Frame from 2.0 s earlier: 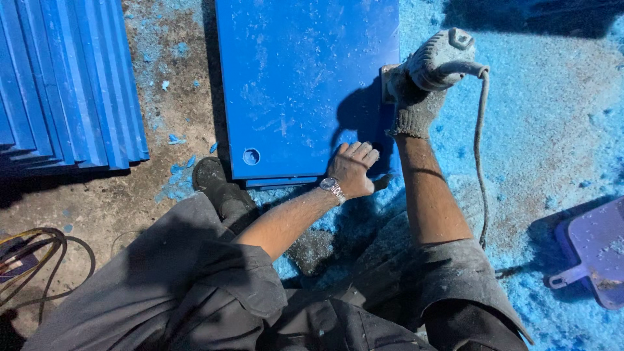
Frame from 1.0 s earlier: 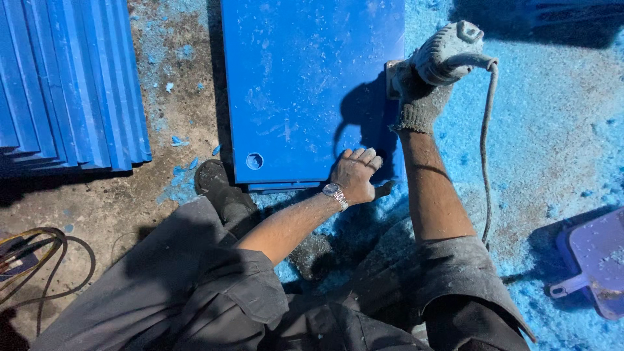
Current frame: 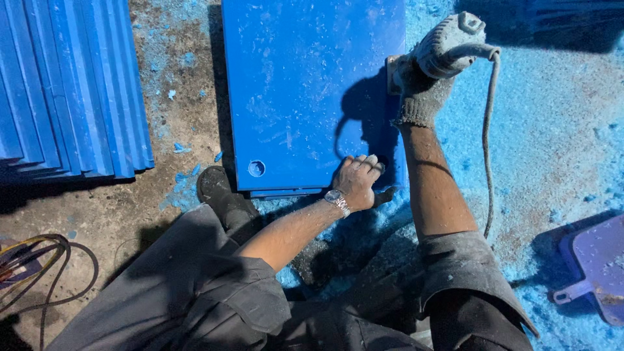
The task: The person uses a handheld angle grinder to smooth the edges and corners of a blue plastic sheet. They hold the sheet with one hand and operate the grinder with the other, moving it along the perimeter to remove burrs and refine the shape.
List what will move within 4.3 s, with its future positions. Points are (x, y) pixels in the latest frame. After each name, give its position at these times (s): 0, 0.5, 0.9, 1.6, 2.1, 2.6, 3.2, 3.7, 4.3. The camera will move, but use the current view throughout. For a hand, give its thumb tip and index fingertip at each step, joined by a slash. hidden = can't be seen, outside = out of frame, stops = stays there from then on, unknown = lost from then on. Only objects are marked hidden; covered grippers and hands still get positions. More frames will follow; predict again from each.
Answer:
gray corded handheld grinder: (438, 53) (438, 49) (436, 72) (424, 116) (427, 121) (428, 120) (431, 113) (432, 106) (432, 95)
blue plastic sheet with four holes: (314, 74) (313, 78) (312, 80) (310, 113) stops
left hand: (377, 184)/(379, 170) (364, 186)/(378, 170) (367, 191)/(377, 173) (369, 186)/(351, 177) (358, 90)/(358, 20) (357, 81)/(365, 10) stops
right hand: (406, 60)/(422, 55) (404, 56)/(424, 50) (408, 77)/(421, 72) (397, 116)/(405, 113) (403, 118)/(405, 119) (401, 123)/(409, 117) (404, 116)/(410, 113) (401, 110)/(413, 107) (398, 102)/(412, 92)

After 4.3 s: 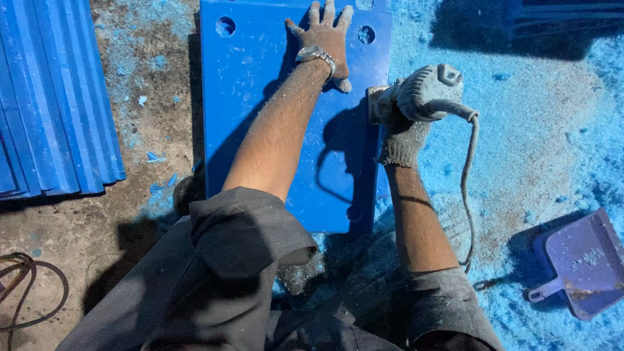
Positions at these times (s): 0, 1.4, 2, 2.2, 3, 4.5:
gray corded handheld grinder: (418, 96) (426, 73) (427, 64) (429, 60) (432, 51) (438, 29)
right hand: (385, 102)/(398, 92) (389, 83)/(409, 69) (393, 74)/(411, 62) (395, 68)/(408, 61) (397, 64)/(426, 53) (394, 48)/(415, 38)

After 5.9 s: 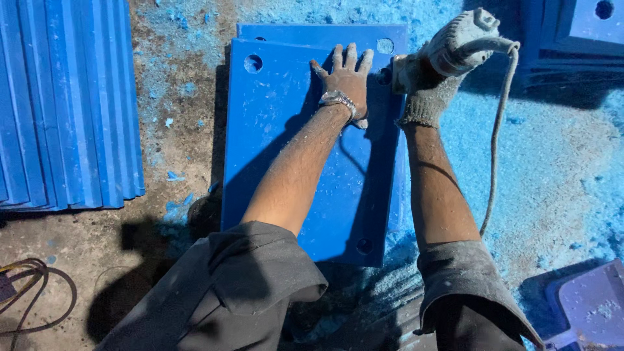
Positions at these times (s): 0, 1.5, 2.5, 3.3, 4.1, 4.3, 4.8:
gray corded handheld grinder: (449, 51) (449, 34) (444, 99) (483, 87) (479, 218) (476, 229) (470, 240)
blue plastic sheet with four holes: (311, 151) (312, 154) (315, 158) (317, 158) (320, 169) (325, 173) (322, 180)
left hand: (361, 115)/(369, 50) (364, 122)/(367, 55) (365, 131)/(369, 59) (368, 133)/(370, 60) (365, 254)/(379, 222) (352, 267)/(379, 247) (325, 229)/(323, 205)
right hand: (416, 59)/(436, 52) (413, 48)/(433, 40) (424, 92)/(432, 92) (462, 90)/(478, 83) (493, 223)/(493, 201) (489, 232)/(481, 204) (485, 241)/(476, 214)

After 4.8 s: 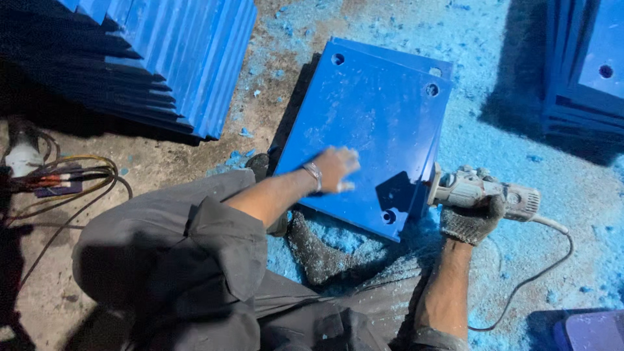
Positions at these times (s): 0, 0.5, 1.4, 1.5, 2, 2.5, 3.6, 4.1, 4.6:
gray corded handheld grinder: (484, 194) (444, 192) (532, 253) (541, 280) (486, 320) (508, 316) (516, 317) stops
blue plastic sheet with four holes: (365, 134) (365, 134) (365, 134) (365, 134) (365, 134) (365, 134) (374, 125) (358, 115) outside
left hand: (350, 189)/(353, 169) (449, 177)/(451, 155) (493, 192)/(505, 161) (485, 188)/(487, 160) (442, 184)/(437, 161) (368, 156)/(366, 132) (298, 124)/(281, 127) (266, 124)/(252, 127) outside
right hand: (497, 200)/(492, 179) (450, 195)/(439, 181) (546, 267)/(532, 239) (582, 303)/(555, 291) (510, 336)/(503, 319) (513, 311)/(506, 305) (406, 229)/(408, 217) (423, 219)/(420, 204) (337, 88)/(333, 81)

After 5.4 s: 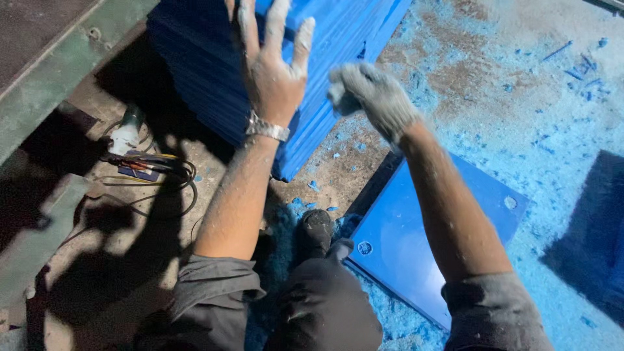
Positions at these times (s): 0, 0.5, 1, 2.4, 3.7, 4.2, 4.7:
blue plastic sheet with four holes: outside outside outside outside (543, 268) (429, 232) (409, 199)
left hand: (308, 26)/outside (256, 19)/(246, 8) (436, 118)/(434, 99) (493, 243)/(486, 243) (416, 167)/(441, 189) (356, 173)/(338, 200) (343, 158)/(324, 172)
right hand: (345, 69)/(335, 80) (432, 218)/(426, 220) (435, 258)/(432, 259) (609, 213)/outside outside (476, 344)/outside (460, 280)/(464, 293)

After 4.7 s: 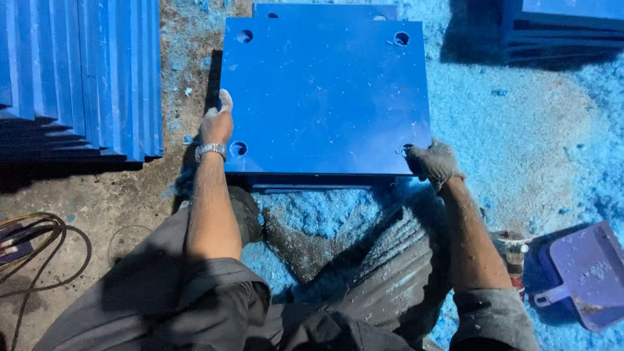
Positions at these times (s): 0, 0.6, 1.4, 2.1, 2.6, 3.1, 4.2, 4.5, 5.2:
gray corded handheld grinder: (510, 258) (510, 258) (502, 251) (512, 259) (554, 235) (517, 198) (520, 202) (514, 199) (521, 201)
blue plastic sheet with four holes: (324, 95) (337, 96) stops
left hand: (224, 89)/(221, 112) (358, 78)/(345, 81) (440, 144)/(423, 140) (433, 144)/(416, 141) (435, 138)/(420, 133) (453, 178)/(443, 157) (443, 170)/(440, 161) (426, 171)/(427, 164) (463, 170)/(457, 170)
right hand: (408, 149)/(417, 158) (484, 182)/(491, 178) (519, 256)/(506, 245) (542, 274)/(525, 248) (560, 259)/(552, 213) (523, 212)/(516, 165) (524, 211)/(519, 166) (522, 210)/(518, 165) (517, 210)/(514, 167)

